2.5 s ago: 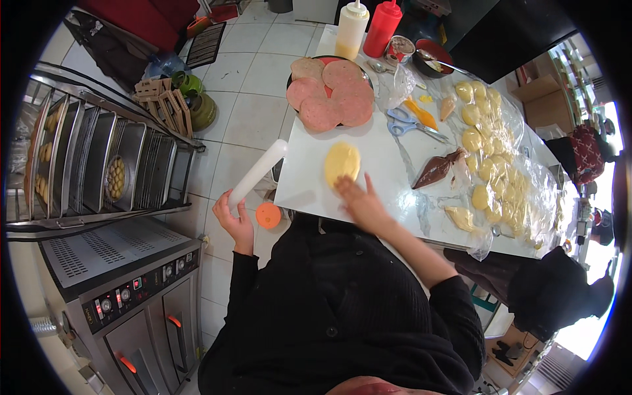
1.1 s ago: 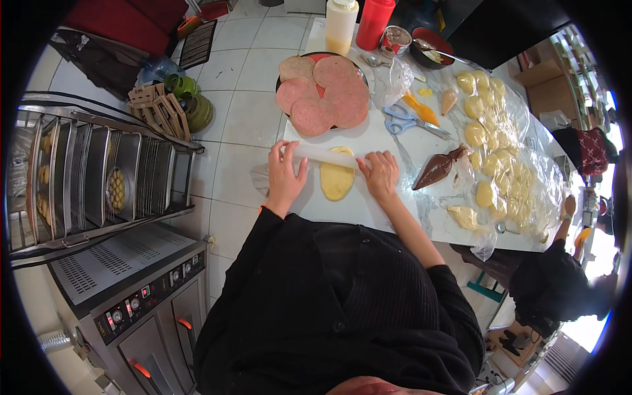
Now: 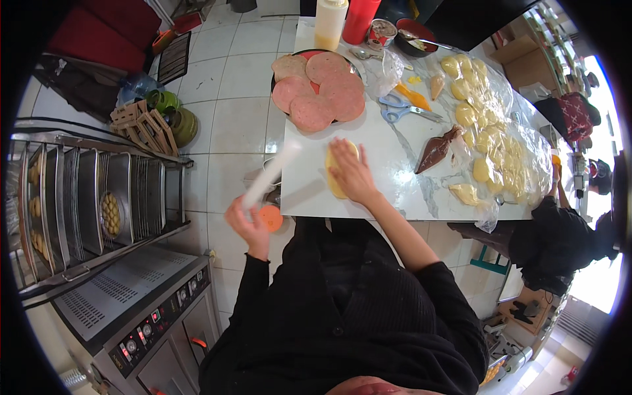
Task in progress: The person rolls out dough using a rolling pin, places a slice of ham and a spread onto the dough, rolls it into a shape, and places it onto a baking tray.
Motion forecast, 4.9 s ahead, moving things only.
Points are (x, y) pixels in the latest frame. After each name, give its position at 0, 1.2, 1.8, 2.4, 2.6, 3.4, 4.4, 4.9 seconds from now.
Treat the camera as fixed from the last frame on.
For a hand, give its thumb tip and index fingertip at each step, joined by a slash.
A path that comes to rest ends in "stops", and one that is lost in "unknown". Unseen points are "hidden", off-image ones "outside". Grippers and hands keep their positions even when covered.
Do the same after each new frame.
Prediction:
white rolling pin: (269, 176) (386, 149) (400, 156) (409, 148) (401, 155) (303, 171) (223, 155) (227, 162)
yellow dough piece: hidden hidden hidden hidden hidden (519, 227) (379, 169) (378, 166)
left hand: (253, 204)/(242, 196) (406, 184)/(383, 170) (418, 189)/(397, 177) (424, 187)/(406, 176) (418, 191)/(399, 180) (341, 204)/(322, 194) (252, 187)/(241, 177) (255, 194)/(245, 184)
right hand: (338, 165)/(340, 141) (518, 190)/(521, 184) (518, 183)/(525, 168) (510, 178)/(514, 163) (517, 181)/(521, 168) (523, 236)/(520, 222) (376, 191)/(378, 156) (416, 151)/(437, 133)

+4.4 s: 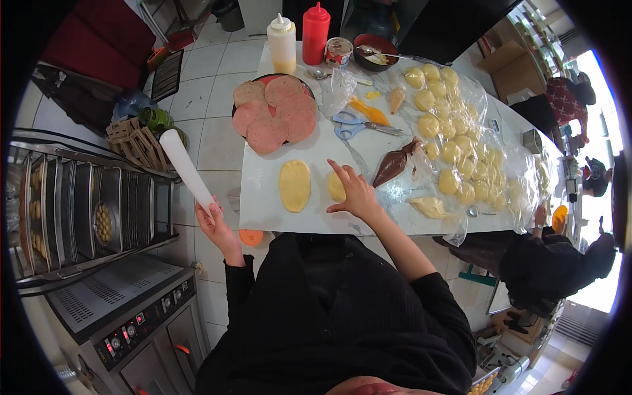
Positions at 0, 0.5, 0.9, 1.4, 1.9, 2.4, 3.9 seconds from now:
white rolling pin: (188, 174) (191, 180) (191, 178) (247, 156) (325, 183) (333, 163) (332, 211)
left hand: (210, 202)/(204, 193) (213, 208)/(208, 199) (215, 208)/(207, 199) (246, 189)/(238, 179) (303, 192)/(303, 177) (316, 148)/(310, 124) (316, 214)/(319, 201)
right hand: (333, 207)/(334, 173) (377, 167)/(400, 147) (382, 176)/(390, 150) (343, 198)/(338, 173) (351, 197)/(359, 168) (352, 145)/(364, 125) (354, 211)/(358, 186)

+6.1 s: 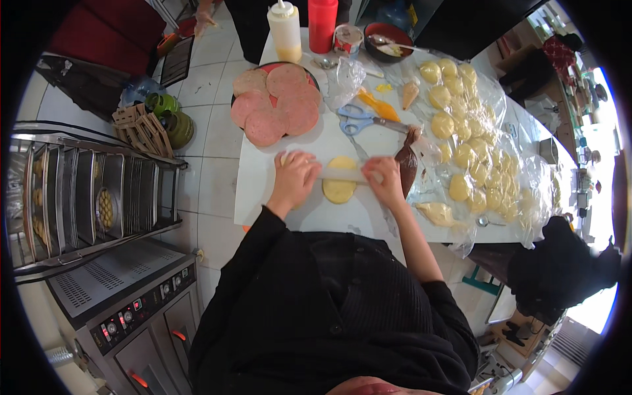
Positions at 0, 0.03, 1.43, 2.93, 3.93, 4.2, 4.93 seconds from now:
white rolling pin: (338, 174) (337, 173) (335, 151) (399, 98) stops
yellow dough piece: (296, 189) (296, 189) (296, 189) (286, 180) (288, 180) (289, 179) (285, 176)
left hand: (317, 170)/(320, 160) (317, 164)/(319, 155) (321, 134)/(314, 108) (314, 208)/(303, 184) (305, 205)/(295, 190) (300, 205)/(295, 196) (288, 196)/(287, 182)
right hand: (364, 173)/(363, 164) (362, 167)/(362, 157) (354, 129)/(366, 120) (405, 118)/(411, 101) (308, 168)/(302, 171) (310, 169)/(305, 167) (310, 181)/(304, 170)

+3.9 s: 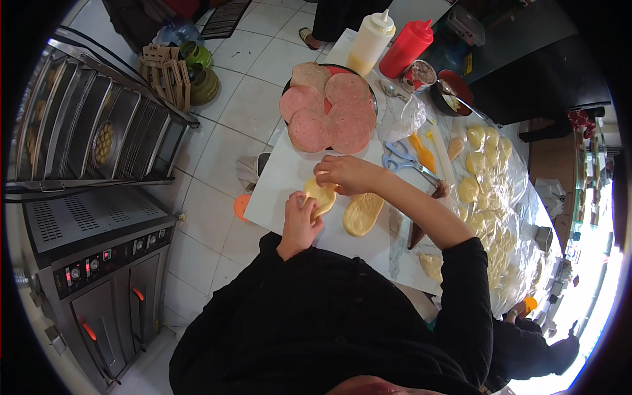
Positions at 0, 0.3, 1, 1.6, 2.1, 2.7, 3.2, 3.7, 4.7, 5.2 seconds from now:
yellow dough piece: (319, 197) (320, 196) (319, 192) (323, 195) (323, 196) (319, 194) (323, 194) (317, 196) (310, 199) (304, 201)
left hand: (319, 220)/(316, 203) (313, 218)/(313, 208) (306, 206)/(311, 192) (311, 200)/(312, 189) (309, 197)/(310, 190) (315, 195)/(317, 189) (315, 193)/(316, 187) (317, 191)/(315, 187) (302, 190)/(300, 187) (303, 191)/(301, 187)
right hand: (336, 186)/(329, 187) (336, 187)/(333, 184) (333, 200)/(332, 187) (335, 195)/(335, 186) (339, 194)/(335, 186) (330, 189)/(330, 182) (338, 191)/(337, 181) (326, 192)/(323, 183) (312, 190)/(310, 185) (313, 190)/(313, 184)

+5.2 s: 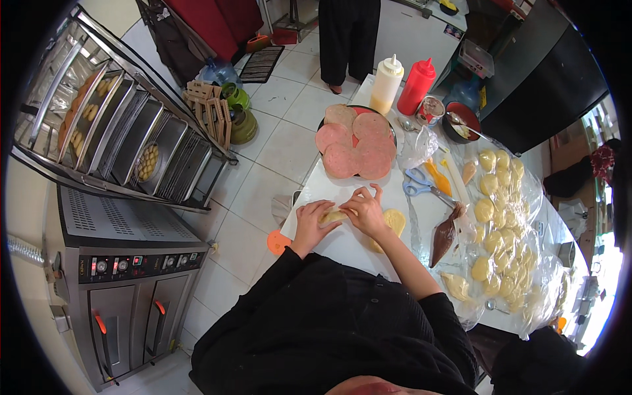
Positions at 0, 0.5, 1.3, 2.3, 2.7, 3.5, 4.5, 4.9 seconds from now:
yellow dough piece: (334, 216) (331, 219) (330, 214) (326, 212) (325, 212) (343, 213) (350, 212) (352, 212)
left hand: (333, 215)/(331, 211) (330, 215)/(327, 211) (326, 216)/(324, 211) (324, 217)/(322, 211) (322, 215)/(320, 212) (335, 214)/(335, 208) (342, 212)/(341, 207) (345, 212)/(344, 208)
right hand: (342, 214)/(342, 209) (340, 216)/(339, 211) (334, 214)/(334, 210) (329, 214)/(330, 210) (327, 214)/(328, 210) (351, 213)/(351, 209) (358, 213)/(358, 207) (361, 212)/(360, 207)

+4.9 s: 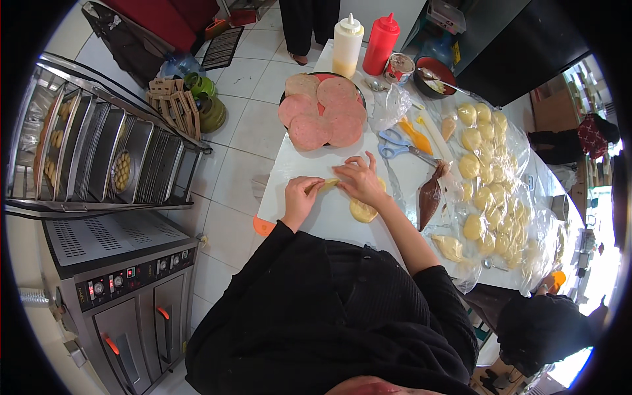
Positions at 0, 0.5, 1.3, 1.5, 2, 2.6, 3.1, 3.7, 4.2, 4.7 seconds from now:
yellow dough piece: (330, 183) (323, 185) (313, 189) (315, 188) (309, 188) (313, 189) (316, 187) (323, 187) (327, 185) (330, 184)
left hand: (322, 184)/(320, 181) (308, 189)/(306, 184) (310, 192)/(307, 186) (302, 193)/(300, 189) (303, 192)/(302, 188) (308, 192)/(307, 186) (310, 194)/(304, 187) (318, 189)/(316, 182) (321, 186)/(320, 181) (327, 185)/(326, 180)
right hand: (339, 182)/(337, 177) (334, 183)/(333, 176) (320, 190)/(320, 184) (315, 190)/(315, 185) (312, 190)/(313, 187) (320, 189)/(319, 185) (321, 188)/(321, 182) (330, 186)/(329, 180) (334, 185)/(335, 181) (338, 185)/(338, 180)

